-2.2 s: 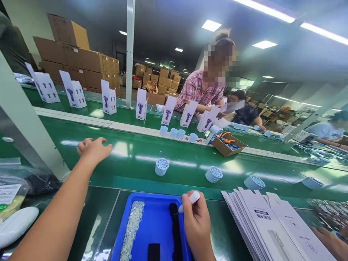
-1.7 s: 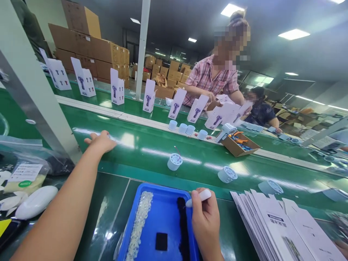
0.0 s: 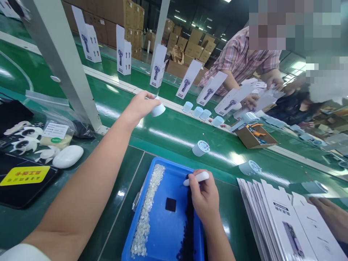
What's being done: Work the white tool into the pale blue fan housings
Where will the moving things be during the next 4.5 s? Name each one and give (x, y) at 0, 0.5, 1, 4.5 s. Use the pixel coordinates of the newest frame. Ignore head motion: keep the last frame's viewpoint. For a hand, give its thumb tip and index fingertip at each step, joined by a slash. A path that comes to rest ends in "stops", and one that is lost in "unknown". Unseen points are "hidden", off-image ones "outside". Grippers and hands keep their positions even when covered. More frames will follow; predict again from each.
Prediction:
white pen-shaped tool: (196, 179) (179, 194) (226, 171) hidden
pale blue fan housing: (157, 107) (182, 115) (206, 134) (281, 204)
left hand: (160, 103)/(156, 101) (181, 104)/(181, 109) (217, 125)/(201, 130) (291, 232)/(291, 216)
right hand: (190, 175)/(191, 178) (176, 194)/(178, 200) (229, 176)/(225, 164) (287, 212)/(238, 192)

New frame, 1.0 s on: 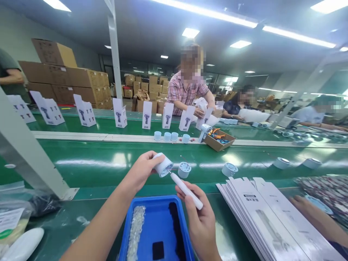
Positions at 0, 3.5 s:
pale blue fan housing: (163, 165) (205, 207)
left hand: (167, 155)/(159, 162) (217, 227)/(212, 213)
right hand: (189, 195)/(185, 184) (219, 210)/(193, 208)

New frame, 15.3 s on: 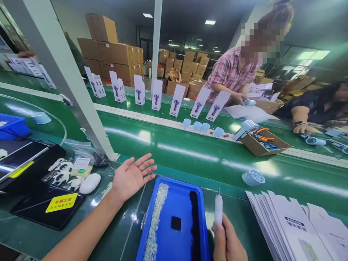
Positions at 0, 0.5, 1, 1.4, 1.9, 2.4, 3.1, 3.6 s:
white pen-shaped tool: (219, 210) (190, 191) (184, 192) (185, 192) (183, 192) (207, 193) (201, 191) (196, 204)
left hand: (137, 158)/(150, 154) (136, 155)/(148, 155) (137, 156)/(146, 161) (136, 156)/(144, 163) stops
right hand: (215, 221)/(209, 208) (191, 193)/(190, 190) (187, 190)/(184, 188) (184, 193)/(183, 192) (185, 192)/(183, 189) (206, 190)/(206, 189) (201, 188)/(201, 188) (194, 200)/(193, 199)

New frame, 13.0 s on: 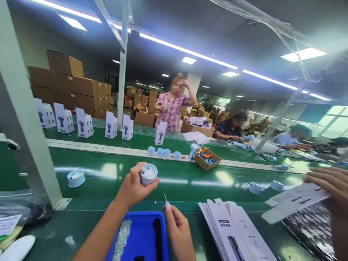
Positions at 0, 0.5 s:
white pen-shaped tool: (168, 207) (156, 211)
pale blue fan housing: (148, 174) (135, 186)
left hand: (154, 177)/(144, 169) (137, 184)/(137, 178)
right hand: (167, 206)/(160, 207) (153, 212)/(156, 212)

